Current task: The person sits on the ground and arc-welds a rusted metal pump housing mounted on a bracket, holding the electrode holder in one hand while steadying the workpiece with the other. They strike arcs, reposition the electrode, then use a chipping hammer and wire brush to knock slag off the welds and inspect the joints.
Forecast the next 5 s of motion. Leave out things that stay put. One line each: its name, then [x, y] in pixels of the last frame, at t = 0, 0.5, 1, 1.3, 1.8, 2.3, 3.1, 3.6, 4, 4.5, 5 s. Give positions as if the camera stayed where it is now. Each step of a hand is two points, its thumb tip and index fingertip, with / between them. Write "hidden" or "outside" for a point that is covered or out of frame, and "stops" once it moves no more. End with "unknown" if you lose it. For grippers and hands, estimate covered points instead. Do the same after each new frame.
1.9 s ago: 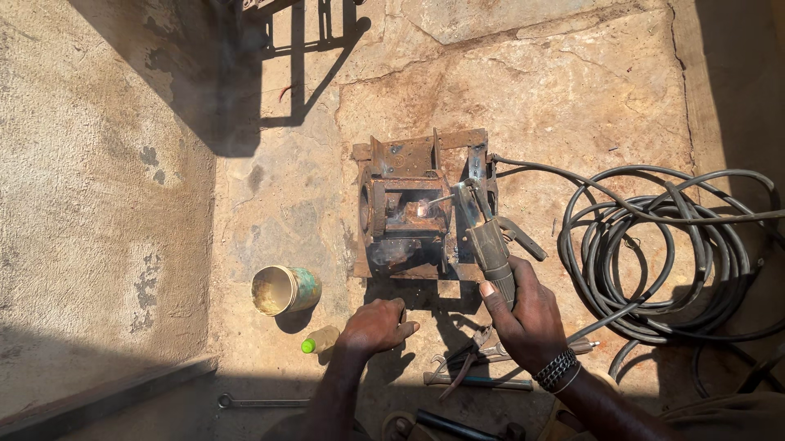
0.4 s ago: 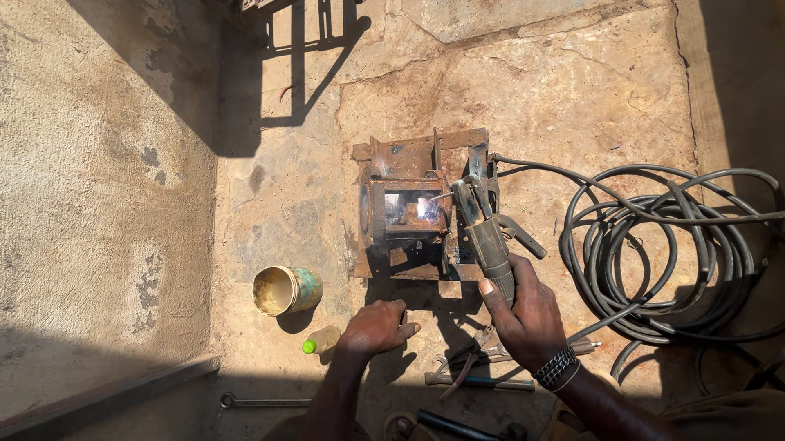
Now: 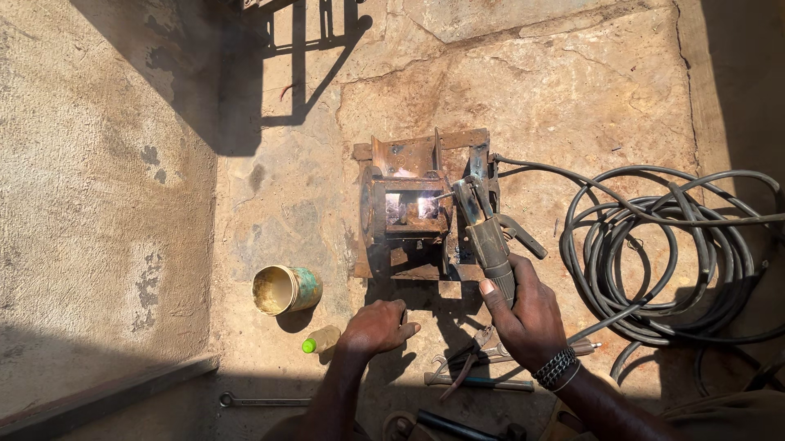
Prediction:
electrode holder with welding rod: [486, 241] [487, 241] [486, 242] [488, 242] [498, 243] [591, 268] [695, 315] [675, 309] [664, 302] [640, 287] [583, 278]
rusty pump housing: [407, 206] [407, 206] [407, 206] [407, 206] [407, 206] [407, 206] [412, 188] [422, 193] [419, 196] [419, 188] [418, 177]
left hand: [417, 327]/[397, 315] [417, 327]/[396, 317] [416, 328]/[396, 315] [414, 328]/[395, 317] [411, 329]/[391, 319] [401, 302]/[376, 273] [386, 210]/[384, 191] [397, 172]/[393, 176] [399, 193]/[388, 166] [397, 176]/[384, 160] [398, 178]/[372, 156]
right hand: [484, 283]/[497, 258] [485, 282]/[499, 258] [483, 285]/[497, 260] [486, 286]/[500, 263] [494, 289]/[508, 265] [570, 318]/[573, 298] [668, 348]/[666, 317] [645, 351]/[645, 315] [635, 345]/[632, 302] [615, 334]/[620, 318] [570, 324]/[580, 312]

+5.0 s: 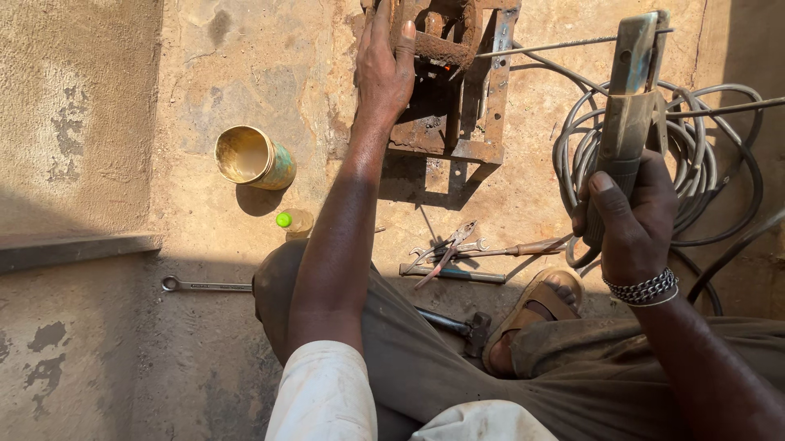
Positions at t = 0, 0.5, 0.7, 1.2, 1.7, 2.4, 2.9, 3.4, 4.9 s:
electrode holder with welding rod: [627, 129] [569, 122] [549, 121] [541, 120] [537, 117] [536, 119] [606, 119] [736, 88] [669, 56]
rusty pump housing: [437, 33] [423, 20] stops
left hand: [412, 31]/[383, 1] [377, 31]/[338, 7] [356, 55]/[323, 25] [363, 74]/[335, 46] [363, 79]/[335, 49] [366, 82]/[335, 51] [341, 85]/[310, 56] [348, 113]/[323, 84] [395, 140]/[385, 102]
right hand: [600, 177]/[609, 168] [551, 170]/[561, 156] [533, 167]/[544, 152] [528, 164]/[542, 148] [524, 163]/[540, 145] [523, 163]/[538, 146] [580, 179]/[592, 153] [675, 130]/[684, 118] [613, 117]/[638, 92]

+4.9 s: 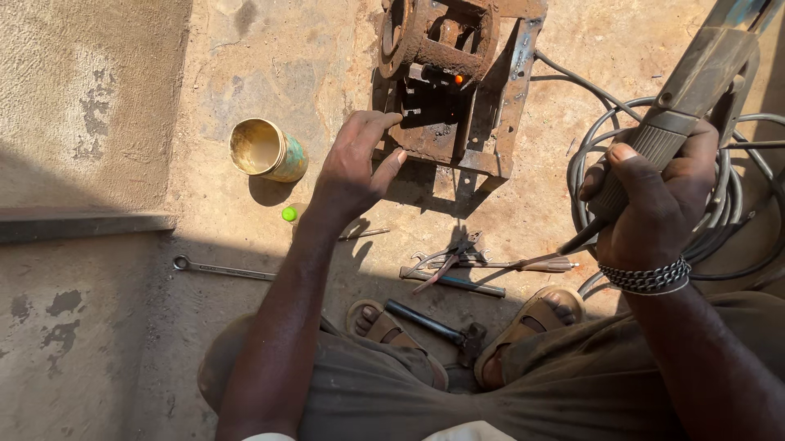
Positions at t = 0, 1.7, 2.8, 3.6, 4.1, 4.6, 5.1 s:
electrode holder with welding rod: [689, 92] [663, 60] [648, 77] [645, 94] [613, 125] [596, 129] [591, 128]
rusty pump housing: [439, 37] [456, 47] [450, 52] [444, 75] [432, 71] stops
left hand: [400, 151]/[393, 112] [436, 30]/[415, 19] [420, 18]/[405, 37] [415, 61]/[385, 38] [341, 193]/[320, 147] [330, 201]/[314, 159] [333, 201]/[315, 159]
right hand: [623, 150]/[653, 126] [614, 120]/[637, 94] [612, 138]/[626, 120] [610, 154]/[623, 147] [584, 185]/[593, 171] [568, 182]/[578, 169] [565, 184]/[577, 167]

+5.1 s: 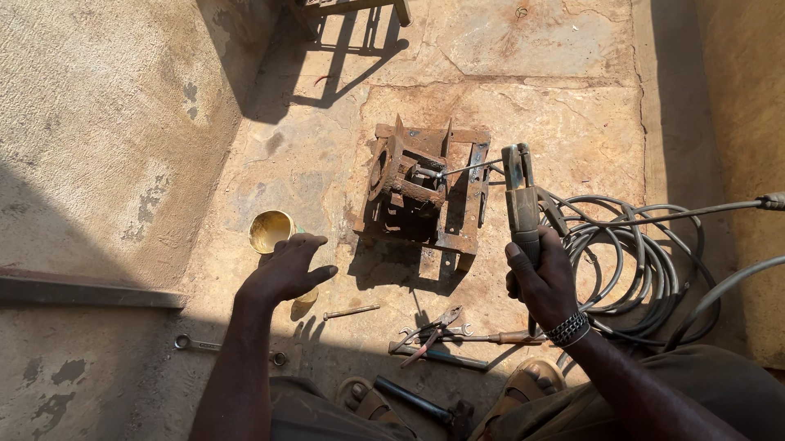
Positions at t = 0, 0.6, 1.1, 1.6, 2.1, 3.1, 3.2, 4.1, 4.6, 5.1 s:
electrode holder with welding rod: [522, 208] [518, 207] [517, 206] [515, 207] [518, 205] [512, 208] [511, 208] [552, 187] [574, 185] [568, 179]
left hand: [335, 272]/[322, 240] [338, 273]/[325, 240] [338, 273]/[326, 240] [339, 273]/[326, 241] [340, 272]/[326, 239] [338, 274]/[324, 240] [336, 276]/[323, 242] [333, 276]/[320, 241] [385, 327]/[381, 277] [384, 373]/[382, 331]
right hand: [510, 248]/[520, 237] [506, 247]/[517, 237] [506, 247]/[517, 237] [505, 247]/[515, 237] [506, 248]/[518, 235] [501, 250]/[514, 238] [500, 250]/[511, 238] [533, 232]/[540, 223] [543, 226]/[553, 215] [527, 218]/[539, 204]

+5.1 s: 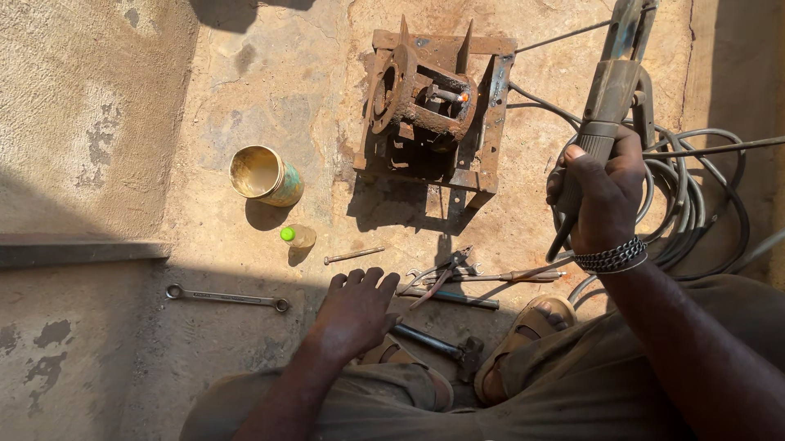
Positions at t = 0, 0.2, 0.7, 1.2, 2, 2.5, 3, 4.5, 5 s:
electrode holder with welding rod: [610, 98] [599, 98] [616, 80] [553, 126] [583, 65] [541, 102] stops
teal steel chisel: [449, 298] [449, 298] [449, 298] [449, 298] [449, 298] [449, 298] [449, 298] [496, 263] [547, 80]
left hand: [397, 322]/[392, 278] [396, 328]/[396, 287] [407, 316]/[405, 273] [402, 321]/[402, 274] [376, 301]/[368, 259] [379, 285]/[374, 241] [381, 304]/[376, 250] [385, 246]/[381, 219] [350, 196]/[341, 168]
right hand: [574, 151]/[588, 133] [569, 150]/[585, 132] [590, 131]/[639, 87] [552, 172]/[575, 137] [565, 110]/[584, 74] [527, 140]/[537, 128] [487, 273]/[487, 266] [541, 284]/[536, 268] [537, 134]/[545, 138]

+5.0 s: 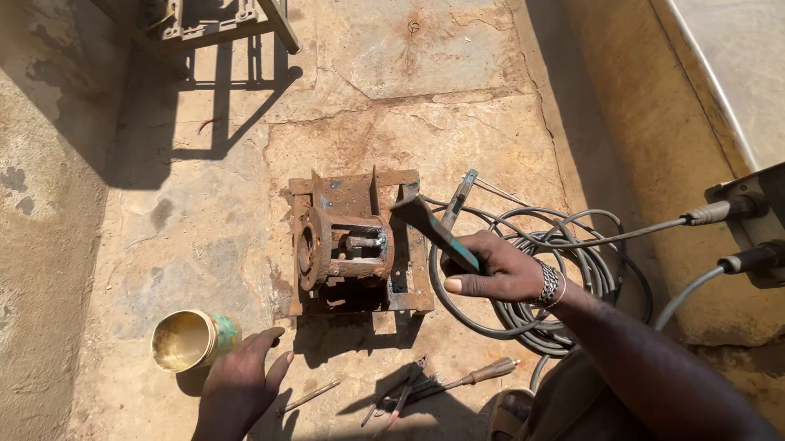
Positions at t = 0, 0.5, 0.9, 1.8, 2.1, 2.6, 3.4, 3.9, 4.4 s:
rusty pump housing: [346, 247] [346, 247] [346, 247] [346, 247] [346, 247] [345, 235] [340, 235] [346, 249] [343, 264]
teal steel chisel: [444, 240] [452, 214] [476, 224] [448, 261] [454, 252] [468, 194] [466, 186] [466, 185] [401, 251]
left hand: [289, 354]/[275, 326] outside outside outside outside [311, 235]/[303, 230] [322, 190]/[317, 209] [348, 192]/[337, 213] [323, 311]/[298, 280]
right hand: [450, 281]/[459, 277] [459, 251]/[457, 265] [490, 261]/[485, 273] [470, 282]/[478, 287] [472, 280]/[466, 283] [466, 235]/[468, 247] [474, 222]/[476, 234] [472, 222]/[473, 231] [426, 267]/[436, 266]

